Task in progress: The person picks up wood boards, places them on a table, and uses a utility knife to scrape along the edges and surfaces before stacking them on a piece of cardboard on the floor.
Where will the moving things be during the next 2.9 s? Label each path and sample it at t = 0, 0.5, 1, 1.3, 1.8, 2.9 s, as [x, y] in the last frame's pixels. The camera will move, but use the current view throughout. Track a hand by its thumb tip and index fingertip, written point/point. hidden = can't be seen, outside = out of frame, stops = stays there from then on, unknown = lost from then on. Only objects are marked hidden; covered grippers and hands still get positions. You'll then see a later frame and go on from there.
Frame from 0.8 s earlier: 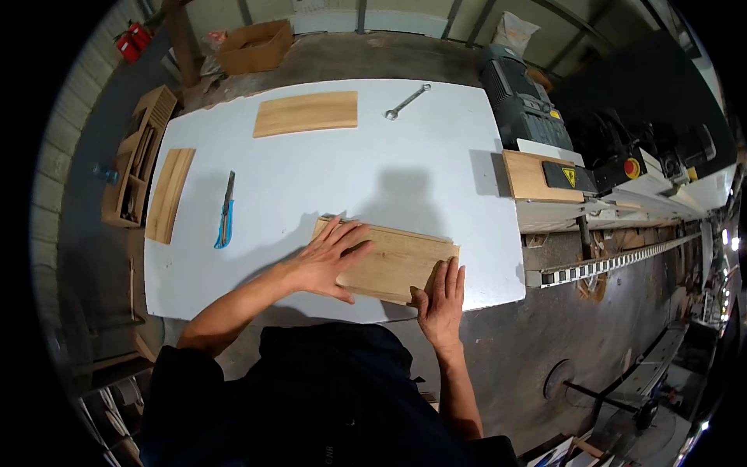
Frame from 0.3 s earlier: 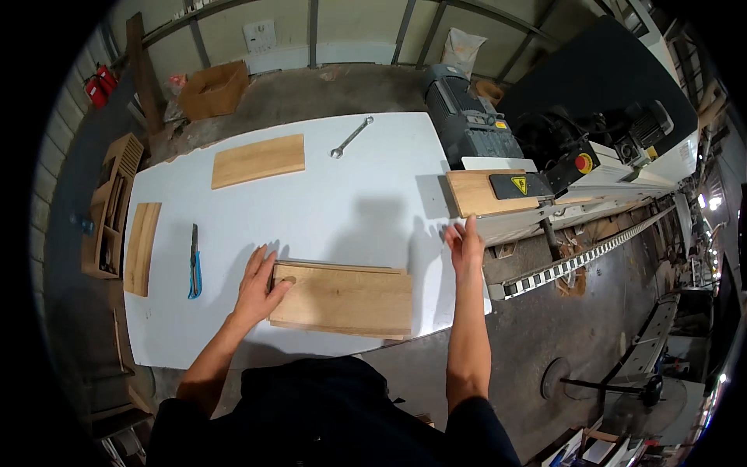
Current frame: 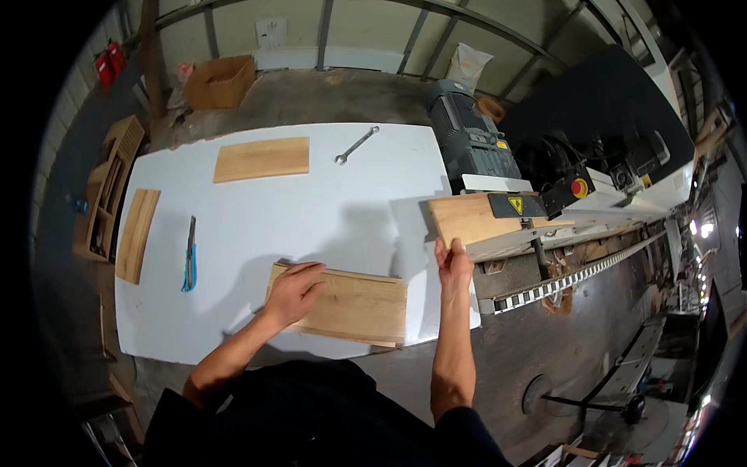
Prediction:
light wood board: [479, 217] [377, 275] [339, 301] [339, 302] [334, 300] hidden
stack of wood boards: [340, 305] [340, 305] [340, 305] [340, 305] [328, 308] [330, 270]
left hand: [324, 285]/[322, 265] [324, 286]/[332, 276] [284, 284]/[294, 270] [280, 279]/[272, 268] [293, 297]/[289, 275] [281, 302]/[261, 245]
right hand: [458, 239]/[451, 237] [394, 297]/[385, 301] [417, 329]/[406, 344] [407, 306]/[415, 311] [380, 306]/[388, 298] [369, 318]/[406, 274]

